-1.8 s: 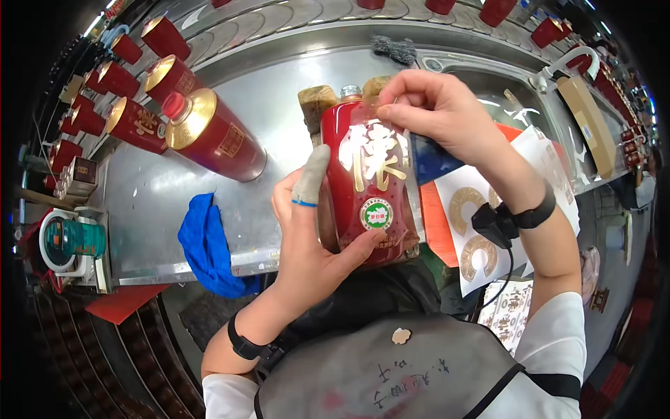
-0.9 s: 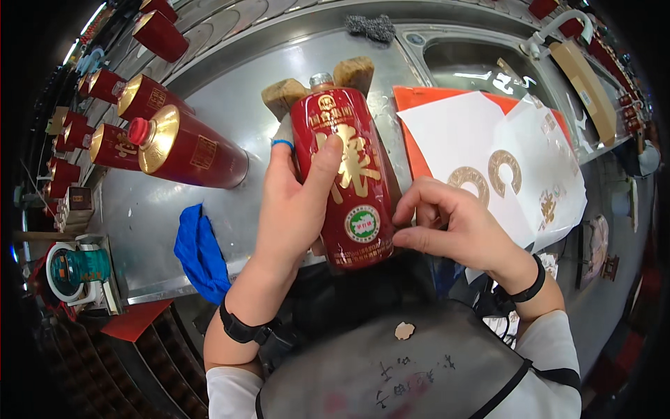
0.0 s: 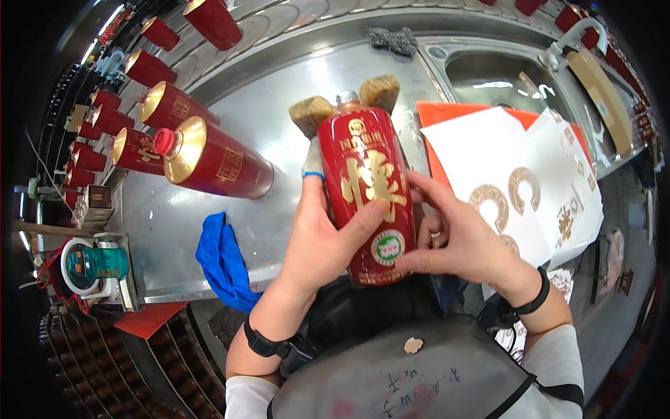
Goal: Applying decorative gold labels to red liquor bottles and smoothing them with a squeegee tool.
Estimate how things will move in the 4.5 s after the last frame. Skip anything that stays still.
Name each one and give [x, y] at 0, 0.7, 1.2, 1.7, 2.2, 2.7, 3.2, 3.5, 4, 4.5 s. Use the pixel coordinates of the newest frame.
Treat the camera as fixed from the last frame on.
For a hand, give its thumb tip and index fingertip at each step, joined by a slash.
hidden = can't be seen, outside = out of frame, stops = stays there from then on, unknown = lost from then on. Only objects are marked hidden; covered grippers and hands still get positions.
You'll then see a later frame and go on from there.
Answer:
dark blue squeegee: [450, 288] [439, 285] [439, 286] [439, 287] [444, 279] [447, 271] [448, 273] [447, 267] [427, 285] [424, 288]
left hand: [380, 196]/[353, 160] [358, 152]/[353, 158] [359, 151]/[354, 162] [358, 151]/[354, 159] [335, 157]/[349, 157] [366, 213]/[352, 179] [372, 212]/[348, 174] [371, 212]/[349, 176] [388, 231]/[351, 185] [388, 229]/[349, 185]

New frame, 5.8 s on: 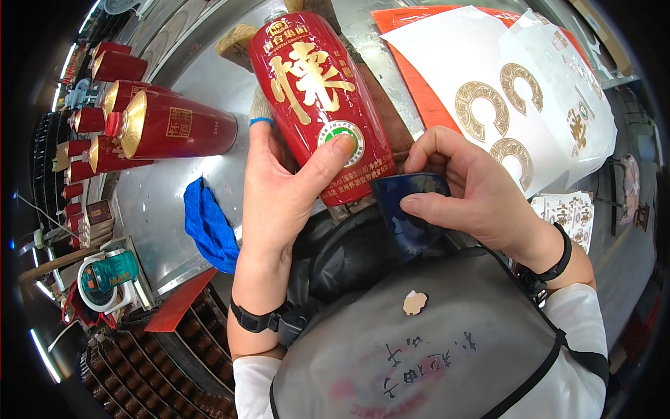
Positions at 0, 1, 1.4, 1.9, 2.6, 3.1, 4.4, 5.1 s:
red liquor bottle without cap: [316, 105] [326, 112] [327, 116] [322, 106] [321, 105] [323, 103] [305, 115] [319, 104]
dark blue squeegee: hidden [319, 51] [260, 50] outside [409, 214] [432, 167] [440, 107] [372, 224]
large gold character label with green emblem: [311, 92] [325, 113] [326, 110] [322, 99] [325, 91] [324, 90] [310, 97] [328, 82]
left hand: [342, 138]/[306, 102] [356, 154]/[299, 94] [359, 155]/[300, 97] [357, 153]/[297, 95] [383, 189]/[262, 93] [371, 181]/[266, 93] [372, 215]/[269, 103] [380, 168]/[275, 96]

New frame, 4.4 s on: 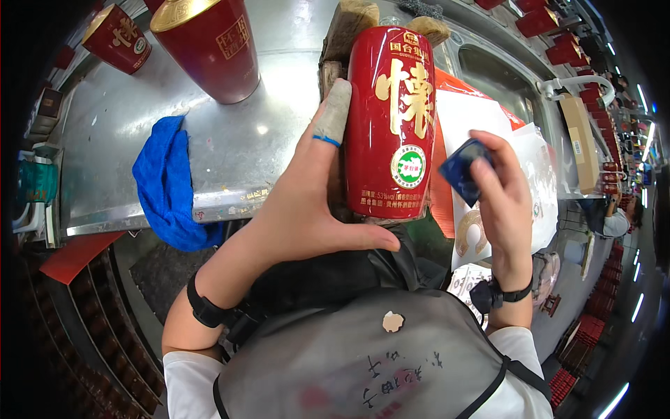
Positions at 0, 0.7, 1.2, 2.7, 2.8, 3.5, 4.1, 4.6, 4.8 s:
dark blue squeegee: [465, 171] [414, 242] [456, 36] [438, 130] [419, 136] [425, 235] [464, 227] [453, 231] [450, 234]
large gold character label with green emblem: [406, 111] [420, 108] [417, 113] [378, 115] [378, 115] [384, 109] [398, 107] [411, 110] [405, 111]
left hand: [398, 235]/[355, 86] [404, 197]/[370, 85] [403, 211]/[355, 87] [371, 210]/[342, 91] [372, 211]/[344, 91] [380, 214]/[358, 106] [387, 213]/[360, 135] [374, 191]/[340, 102] [365, 181]/[341, 106]
right hand: [476, 161]/[472, 139] [434, 257]/[421, 225] [432, 65]/[429, 38] [453, 91]/[453, 69] [447, 104]/[444, 80] [435, 236]/[426, 228] [457, 226]/[462, 201] [428, 184]/[426, 195] [416, 195]/[424, 194]

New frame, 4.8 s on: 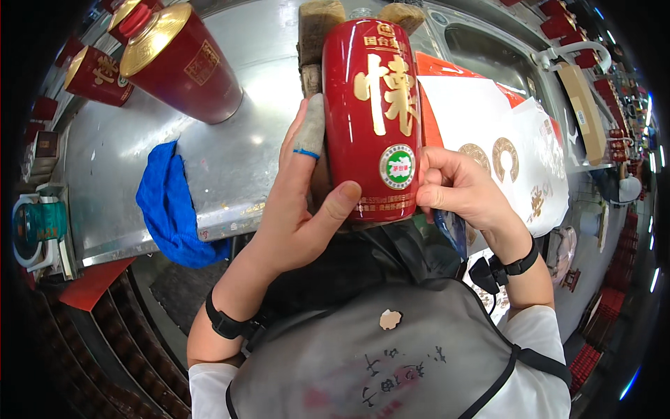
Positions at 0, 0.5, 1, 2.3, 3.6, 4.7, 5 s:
red liquor bottle without cap: [373, 117] [367, 119] [364, 120] [361, 118] [350, 113] [348, 131] [363, 125]
dark blue squeegee: [451, 228] [453, 227] [452, 230] hidden [517, 109] [542, 93] [548, 100]
large gold character label with green emblem: [388, 107] [371, 110] [367, 111] [361, 118] [341, 107] hidden hidden
square gold seal label with 2026: hidden hidden hidden hidden hidden [523, 83] [507, 65]
left hand: [355, 186]/[323, 111] [335, 176]/[317, 117] [340, 180]/[314, 115] [378, 220]/[315, 100] [363, 222]/[383, 168] [379, 254]/[341, 171] [383, 221]/[367, 118]
right hand: [412, 192]/[421, 190] [406, 194]/[420, 193] [412, 185]/[419, 189] [385, 263]/[378, 240] [528, 117]/[514, 94] [529, 75]/[529, 76] [529, 69]/[528, 67]

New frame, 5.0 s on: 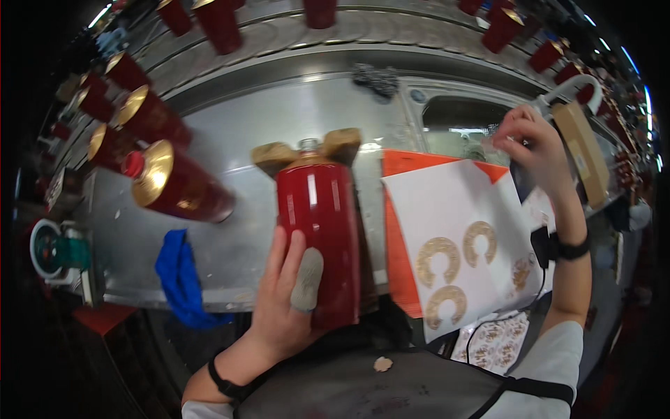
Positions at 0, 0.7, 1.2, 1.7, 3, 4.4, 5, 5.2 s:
dark blue squeegee: [521, 176] [374, 286] [376, 256] [380, 258] [375, 267] stops
square gold seal label with 2026: [476, 145] [313, 251] [328, 211] [321, 214] stops
left hand: [342, 310]/[307, 246] [339, 311]/[285, 227] [339, 264]/[295, 199] [324, 257]/[303, 197] [327, 259]/[305, 205] [327, 256]/[305, 205] [328, 257]/[306, 211] [311, 236]/[303, 201]
right hand: [500, 145]/[500, 141] [326, 243]/[323, 224] [332, 212]/[335, 174] [343, 200]/[358, 155] [326, 222]/[344, 164] [326, 222]/[344, 163] [329, 221]/[342, 164] [327, 216]/[341, 165]

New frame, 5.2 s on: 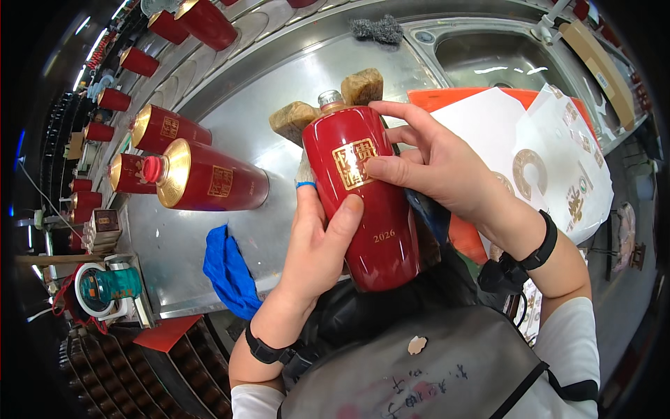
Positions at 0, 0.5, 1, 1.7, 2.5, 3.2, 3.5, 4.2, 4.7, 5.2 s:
dark blue squeegee: [429, 215] [424, 216] [429, 222] [429, 217] [435, 266] [419, 265] [418, 265] [419, 265] [468, 197] [434, 195]
left hand: [355, 192]/[338, 161] [351, 188]/[341, 168] [355, 190]/[341, 166] [352, 184]/[345, 166] [362, 214]/[318, 159] [371, 217]/[333, 170] [370, 217]/[336, 175] [371, 217]/[340, 178] [346, 199]/[320, 155] [349, 168]/[323, 160]
right hand: [367, 165]/[368, 115] [365, 165]/[365, 111] [367, 168]/[366, 113] [366, 165]/[371, 112] [435, 268]/[439, 233] [416, 269]/[423, 234] [415, 267]/[424, 234] [415, 263]/[424, 234] [441, 124]/[428, 152] [375, 173]/[381, 130]

